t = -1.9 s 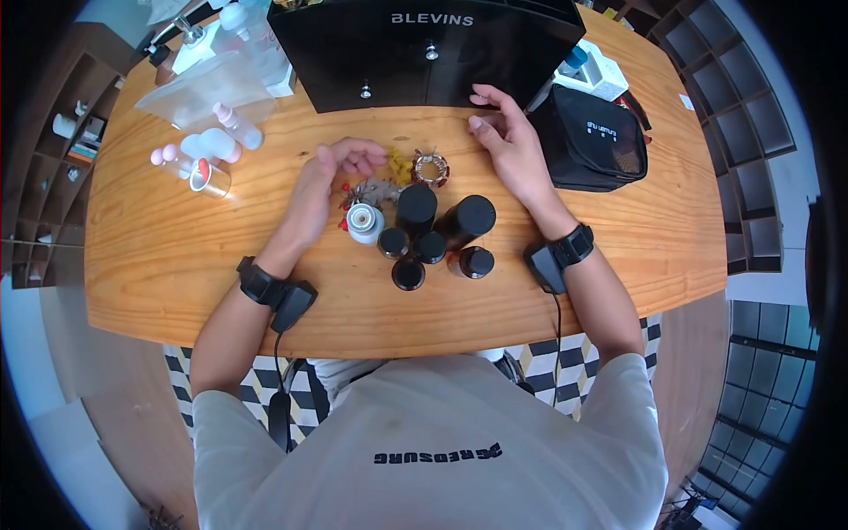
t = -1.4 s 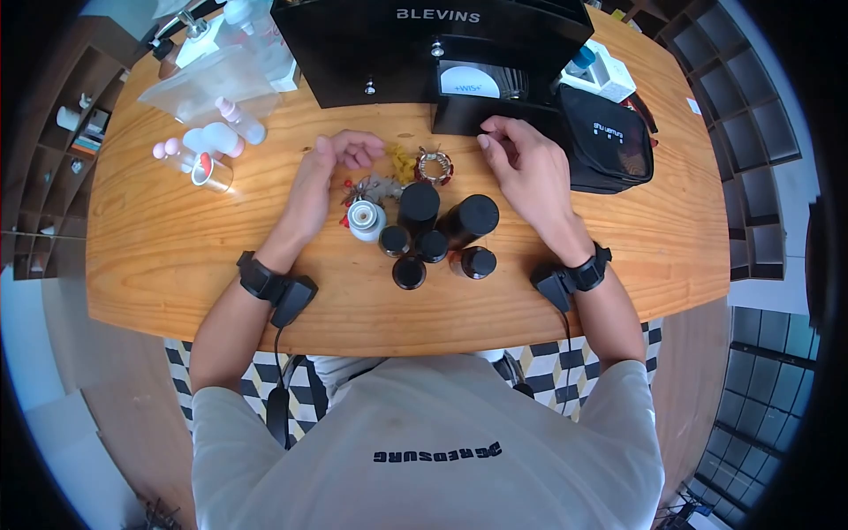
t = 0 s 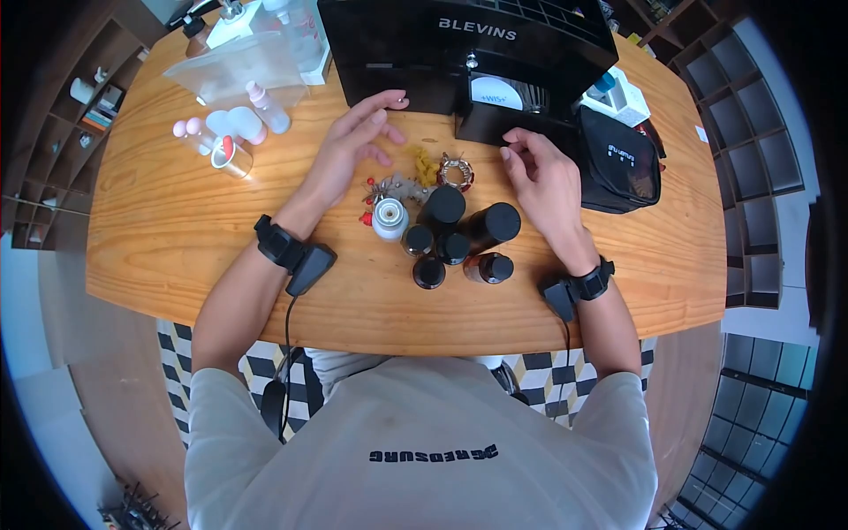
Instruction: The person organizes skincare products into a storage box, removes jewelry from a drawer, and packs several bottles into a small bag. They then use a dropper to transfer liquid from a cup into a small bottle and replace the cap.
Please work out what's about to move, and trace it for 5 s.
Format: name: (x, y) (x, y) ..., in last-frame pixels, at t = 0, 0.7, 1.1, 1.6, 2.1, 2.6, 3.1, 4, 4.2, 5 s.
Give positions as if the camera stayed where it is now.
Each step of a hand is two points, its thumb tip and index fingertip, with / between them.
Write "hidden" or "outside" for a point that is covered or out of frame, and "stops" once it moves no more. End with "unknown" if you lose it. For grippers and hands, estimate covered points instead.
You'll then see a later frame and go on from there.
small black drawer with silver knob: (513, 118) (512, 128) (513, 136) stops
round white WIS jar: (496, 94) (496, 94) (496, 94) (497, 127) (498, 117) (558, 233) (526, 225) stops
ribbed glass bottle with gold cap: (535, 98) (535, 98) (535, 98) (535, 98) (535, 98) (535, 98) (535, 98) (529, 105) (579, 98) (580, 215)
left hand: (382, 109)/(401, 95) (387, 118)/(400, 86) (385, 114)/(403, 89) (374, 112)/(401, 115) (381, 117)/(400, 119) (388, 124)/(405, 127) (389, 127)/(405, 130) (389, 128)/(405, 135) (391, 130)/(406, 136) (397, 139)/(405, 91)
right hand: (508, 153)/(512, 138) (506, 156)/(515, 156) (535, 168)/(542, 167) (510, 142)/(473, 106) (504, 131)/(480, 85) (578, 256)/(539, 201) (565, 172)/(556, 151) (519, 108)/(538, 104) (603, 98)/(605, 89) (588, 196)/(607, 160)

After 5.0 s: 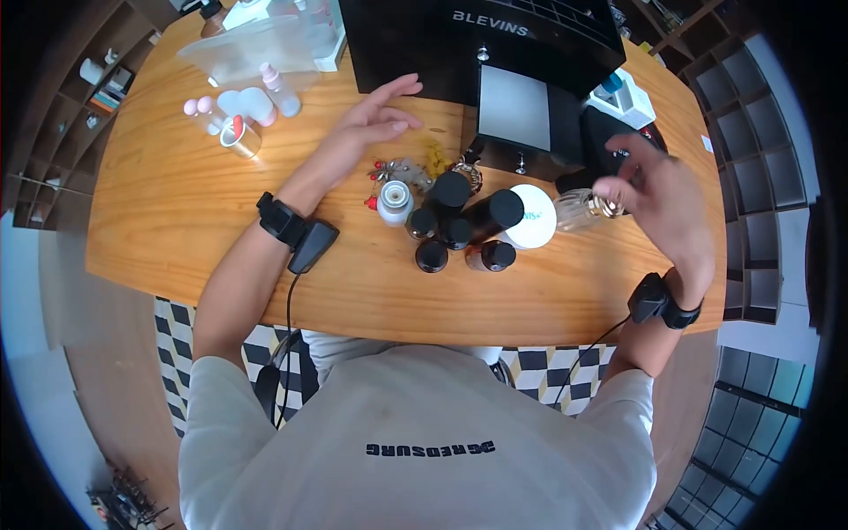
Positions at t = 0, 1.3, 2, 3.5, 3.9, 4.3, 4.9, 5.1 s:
small black drawer with silver knob: (413, 78) (413, 109) (412, 118) (410, 87) (417, 76) stops
ribbed glass bottle with gold cap: (583, 208) (581, 202) (581, 202) (581, 202) (577, 201) (606, 148) (507, 101) (498, 101)
left hand: (406, 125)/(416, 80) (379, 156)/(412, 130) (370, 172)/(409, 141) (387, 141)/(413, 97) (398, 121)/(414, 76) (394, 120)/(405, 79) stops
right hand: (592, 188)/(611, 155) (404, 96)/(372, 80) (397, 106)/(385, 70) (559, 126)/(564, 107) (598, 206)/(593, 171) (641, 135)/(640, 110) (513, 118)/(511, 90) (500, 118)/(498, 96)

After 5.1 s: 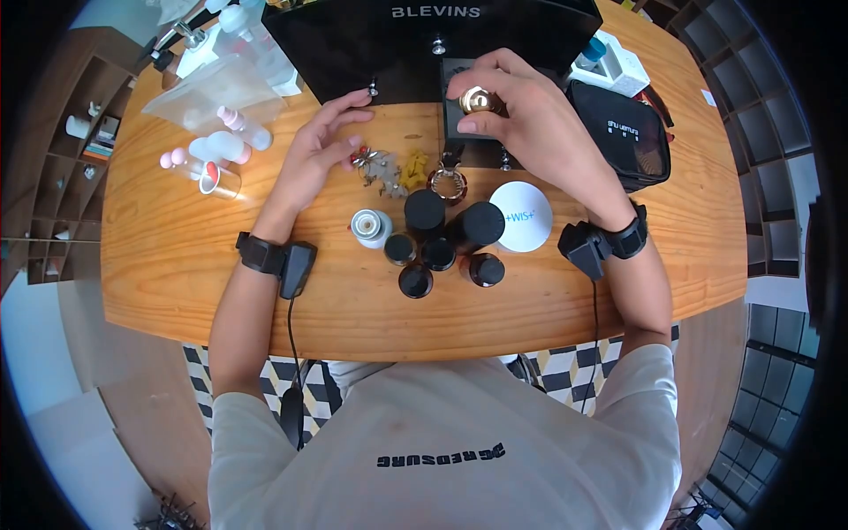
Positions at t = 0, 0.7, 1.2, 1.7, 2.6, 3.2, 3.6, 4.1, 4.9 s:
small black drawer with silver knob: (493, 140) (493, 140) (493, 140) (493, 140) (500, 118) (488, 83) (478, 81) (442, 92) (442, 92)
round white WIS jar: (519, 217) (519, 217) (515, 222) (520, 103) (515, 123) hidden hidden hidden hidden
left hand: (358, 140)/(365, 96) (358, 140)/(366, 96) (358, 141)/(366, 96) (359, 139)/(365, 97) (353, 142)/(362, 98) (355, 142)/(364, 98) (354, 144)/(365, 97) (351, 148)/(365, 98) (365, 177)/(377, 144)
right hand: (468, 117)/(461, 92) (536, 207)/(540, 164) (525, 238)/(505, 186) (506, 114)/(522, 72) (510, 194)/(530, 197) (493, 124)/(491, 113) (492, 114)/(486, 99) (485, 116)/(485, 105) (433, 105)/(424, 46)

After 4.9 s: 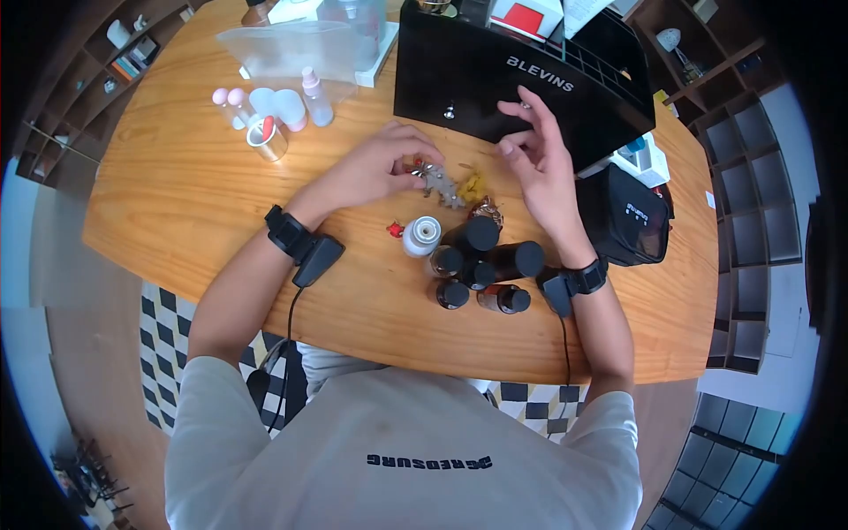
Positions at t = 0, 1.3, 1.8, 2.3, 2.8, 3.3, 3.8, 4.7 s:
small white bottle with silver neck: (421, 236) (420, 237) (637, 29) (625, 47) (621, 57) stops
silver floral hair ornament: (436, 180) (416, 172) (441, 184) (443, 184) (439, 181) (446, 177) (440, 168) (574, 126)
left hand: (418, 188)/(442, 163) (413, 189)/(432, 168) (419, 191)/(439, 170) (417, 194)/(438, 168) (418, 197)/(441, 166) (424, 187)/(437, 164) (413, 174)/(425, 151) (474, 163)/(497, 122)
right hand: (506, 148)/(517, 97) (420, 240)/(424, 216) (667, 20)/(652, 10) (623, 32)/(635, 25) (541, 163)/(537, 153) (564, 138)/(571, 122) (550, 151)/(558, 143) (602, 120)/(595, 113)

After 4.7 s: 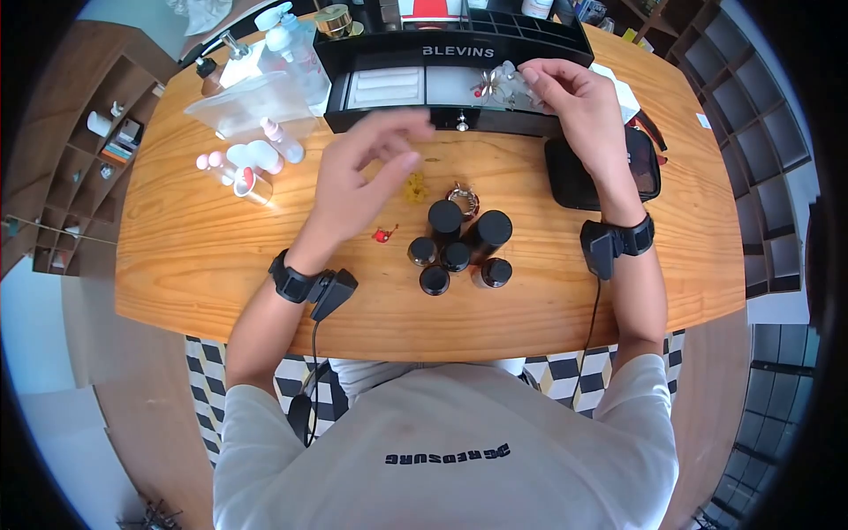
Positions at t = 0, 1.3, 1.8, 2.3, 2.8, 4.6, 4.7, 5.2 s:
silver floral hair ornament: (506, 87) (468, 92) stops
gold bracelet with red beads: (462, 201) (481, 164) (539, 90) (534, 88) (517, 79) stops
yellow flower ornament: (415, 187) (395, 210) (388, 215) (382, 207) (369, 133) (385, 85) stops
small red earring: (382, 236) (376, 242) (393, 231) (393, 224) (400, 155) (391, 77) stops
left hand: (410, 156)/(417, 112) (377, 244)/(407, 205) (381, 237)/(395, 214) (375, 215)/(383, 200) (356, 148)/(376, 132) (375, 80)/(375, 75) (382, 81)/(384, 73) (374, 78)/(372, 70)
right hand: (528, 71)/(523, 68) (499, 182)/(489, 165) (546, 94)/(547, 80) (540, 81)/(551, 84) (483, 205)/(488, 201) (466, 172)/(475, 177) stops

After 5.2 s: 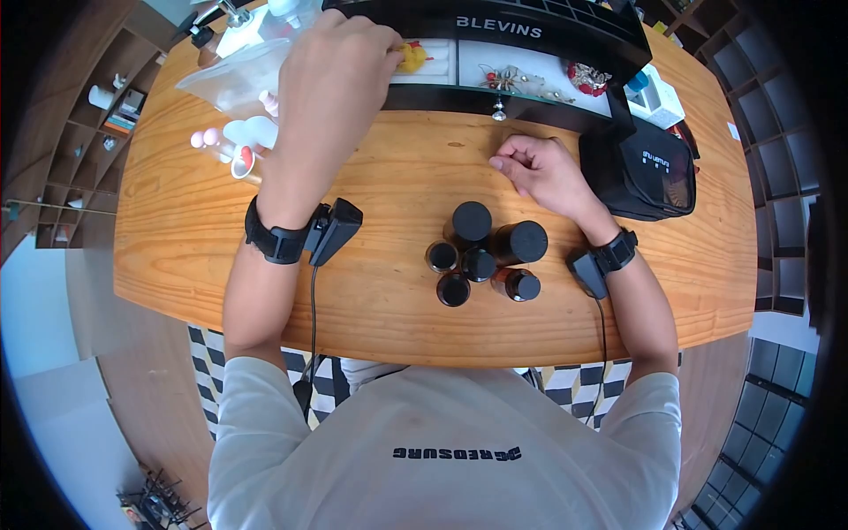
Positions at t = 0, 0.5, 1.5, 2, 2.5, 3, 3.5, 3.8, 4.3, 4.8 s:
wide black jewelry drawer: (494, 82) (494, 82) (495, 83) (494, 75) (495, 67) (495, 66) (495, 68) (495, 65) (493, 58) (493, 58)
left hand: (396, 49)/(394, 40) (404, 49)/(399, 36) (419, 118)/(417, 112) (431, 94)/(429, 84) (417, 90)/(425, 59) (391, 87)/(401, 41) (420, 98)/(423, 73) (422, 90)/(429, 65) (439, 98)/(444, 84) (436, 145)/(443, 146)

